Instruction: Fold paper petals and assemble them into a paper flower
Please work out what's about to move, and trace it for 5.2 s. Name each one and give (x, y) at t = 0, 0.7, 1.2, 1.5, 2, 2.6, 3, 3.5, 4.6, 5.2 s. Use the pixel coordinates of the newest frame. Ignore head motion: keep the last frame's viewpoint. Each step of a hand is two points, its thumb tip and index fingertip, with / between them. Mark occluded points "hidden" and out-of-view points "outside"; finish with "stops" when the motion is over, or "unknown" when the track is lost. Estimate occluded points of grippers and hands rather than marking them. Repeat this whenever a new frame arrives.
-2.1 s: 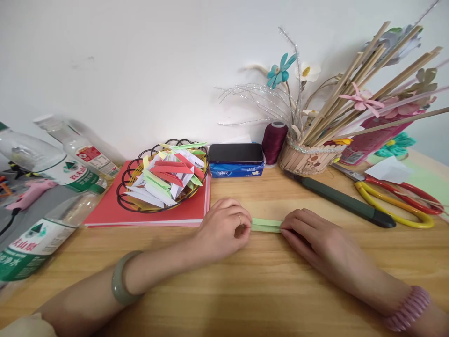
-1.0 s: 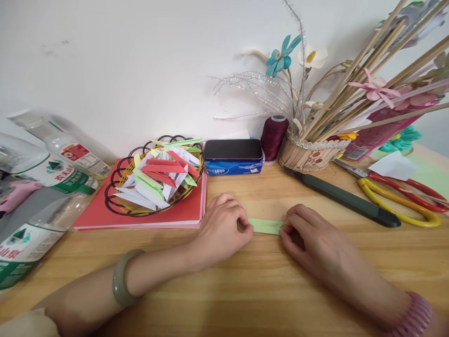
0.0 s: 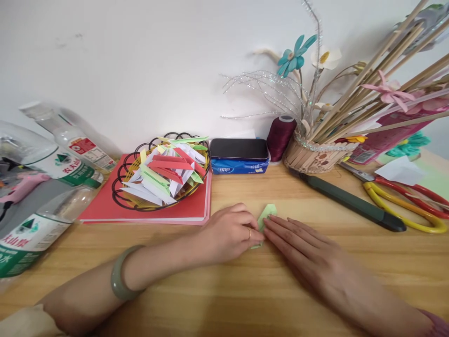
light green folded paper petal: (264, 225) (261, 228) (263, 228) (266, 230) (265, 231) (265, 231) (265, 232) (265, 232) (265, 232) (269, 232)
left hand: (262, 237)/(263, 242) (247, 240)/(257, 243) (251, 239)/(258, 238) (244, 240)/(266, 241) (251, 231)/(270, 223) (248, 222)/(267, 214) (264, 227)/(270, 218) (259, 224)/(268, 216) (260, 247)/(268, 234) (259, 256)/(268, 243)
right hand: (291, 256)/(264, 233) (284, 263)/(259, 244) (282, 264)/(259, 239) (288, 255)/(267, 237) (287, 257)/(267, 234) (285, 261)/(269, 230) (285, 263)/(267, 232) (287, 264)/(269, 231) (284, 257)/(269, 219) (280, 264)/(263, 223)

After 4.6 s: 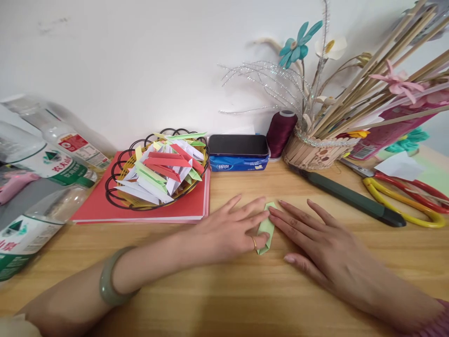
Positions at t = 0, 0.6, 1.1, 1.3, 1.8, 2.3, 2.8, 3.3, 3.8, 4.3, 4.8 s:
left hand: (261, 245)/(268, 232) (260, 254)/(268, 240) (260, 275)/(271, 255) (263, 275)/(273, 253) (262, 269)/(272, 249) (261, 272)/(269, 250) (260, 273)/(265, 251) (261, 269)/(268, 249) (260, 247)/(254, 244) (253, 231)/(250, 236) (246, 227)/(243, 228)
right hand: (284, 254)/(269, 217) (281, 262)/(263, 221) (281, 270)/(265, 221) (280, 270)/(265, 220) (280, 269)/(266, 218) (284, 280)/(265, 237) (283, 274)/(266, 234) (285, 261)/(272, 218) (290, 251)/(281, 246) (277, 227)/(277, 235) (282, 223)/(285, 228)

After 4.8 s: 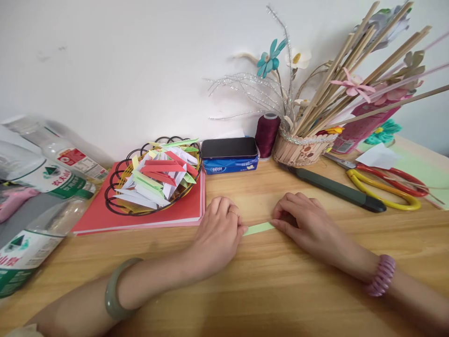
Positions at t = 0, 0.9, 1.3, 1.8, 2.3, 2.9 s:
light green folded paper petal: (257, 228) (268, 227) (262, 231) (260, 233) (265, 226) (261, 213)
left hand: (241, 224)/(238, 225) (251, 231)/(248, 232) (253, 230)/(250, 228) (255, 234)/(251, 235) (248, 225)/(249, 240) (257, 225)/(254, 209)
right hand: (273, 217)/(277, 222) (288, 217)/(278, 209) (273, 234)/(268, 234) (271, 238)/(272, 242) (284, 228)/(290, 241) (288, 217)/(288, 230)

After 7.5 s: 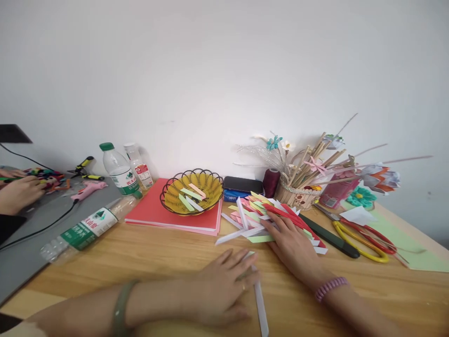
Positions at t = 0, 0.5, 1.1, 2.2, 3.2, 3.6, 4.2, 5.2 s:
pile of multicolored folded paper petals: (270, 224) (273, 223) (274, 211) stops
peach folded paper petal: (197, 189) (197, 189) hidden hidden (261, 202) (269, 200) (284, 208) (293, 214)
white folded paper petal: hidden hidden hidden hidden (203, 198) (203, 198) hidden (206, 189)
left hand: (251, 315)/(260, 269) (238, 259)/(245, 260) (203, 196)/(200, 196) (192, 205)/(201, 198) (258, 211)/(255, 212) (261, 208)/(261, 209) (220, 191)/(215, 190) (213, 194)/(212, 192)
right hand: (271, 237)/(261, 222) (306, 239)/(301, 212) (273, 258)/(264, 225) (271, 271)/(253, 262) unknown

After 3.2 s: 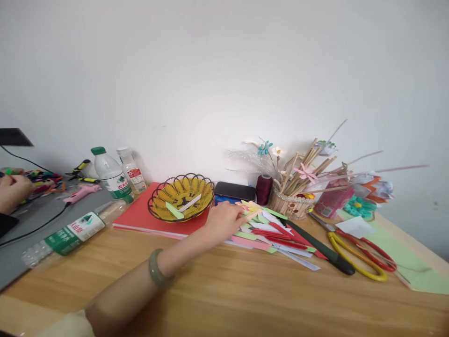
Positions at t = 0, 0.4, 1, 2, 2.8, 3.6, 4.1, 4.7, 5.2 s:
peach folded paper petal: (248, 209) (256, 207) (270, 217) (278, 224) (279, 223) (276, 223) (275, 225) (270, 226) (238, 196)
white folded paper petal: (190, 203) (190, 203) hidden (194, 194) (266, 214) (274, 225) (274, 226) (268, 229) (238, 197)
light green folded paper petal: (174, 211) (174, 211) (179, 215) hidden hidden hidden hidden (254, 211) (254, 211)
left hand: (246, 219)/(243, 220) (249, 216)/(249, 217) (208, 196)/(203, 196) (199, 200)/(199, 197) (268, 215)/(275, 213) (280, 225)/(283, 220) (281, 228)/(287, 232) (284, 223)/(279, 237) (245, 194)/(248, 200)

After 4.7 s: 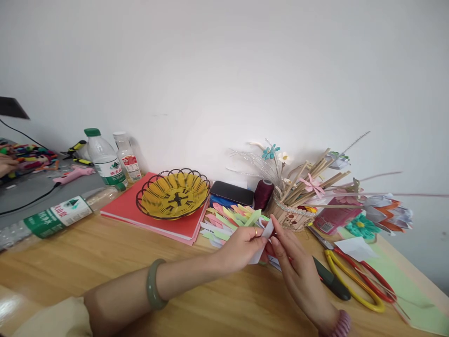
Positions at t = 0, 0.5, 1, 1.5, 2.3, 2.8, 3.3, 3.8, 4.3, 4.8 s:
peach folded paper petal: (265, 239) (234, 201) (230, 196) (238, 201) (223, 186) (223, 191) (226, 199) (223, 197) (231, 203) (242, 217)
white folded paper petal: (262, 241) (234, 201) (229, 196) (237, 201) (222, 187) (222, 193) (225, 200) (222, 198) (229, 205) (240, 217)
light green folded paper petal: (253, 219) (253, 219) (245, 223) (245, 222) (254, 203) (235, 224) (235, 224) (235, 224) (235, 224) hidden
pink folded paper petal: (243, 251) (243, 251) (243, 251) (243, 251) (243, 251) (243, 251) (235, 250) (239, 253) (263, 230) (251, 224)
left hand: (281, 238)/(273, 251) (242, 199)/(245, 205) (236, 191)/(240, 198) (246, 205)/(250, 204) (231, 184)/(235, 183) (232, 190)/(236, 188) (235, 197)/(240, 197) (232, 194)/(236, 194) (239, 203)/(243, 200) (255, 217)/(255, 214)
right hand: (272, 241)/(267, 215) (278, 226)/(273, 218) (262, 207)/(260, 207) (259, 210)/(258, 217) (276, 208)/(275, 206) (255, 240)/(250, 238) (238, 245)/(241, 251) (238, 249)/(243, 254) (248, 221)/(257, 231) (249, 223)/(246, 221)

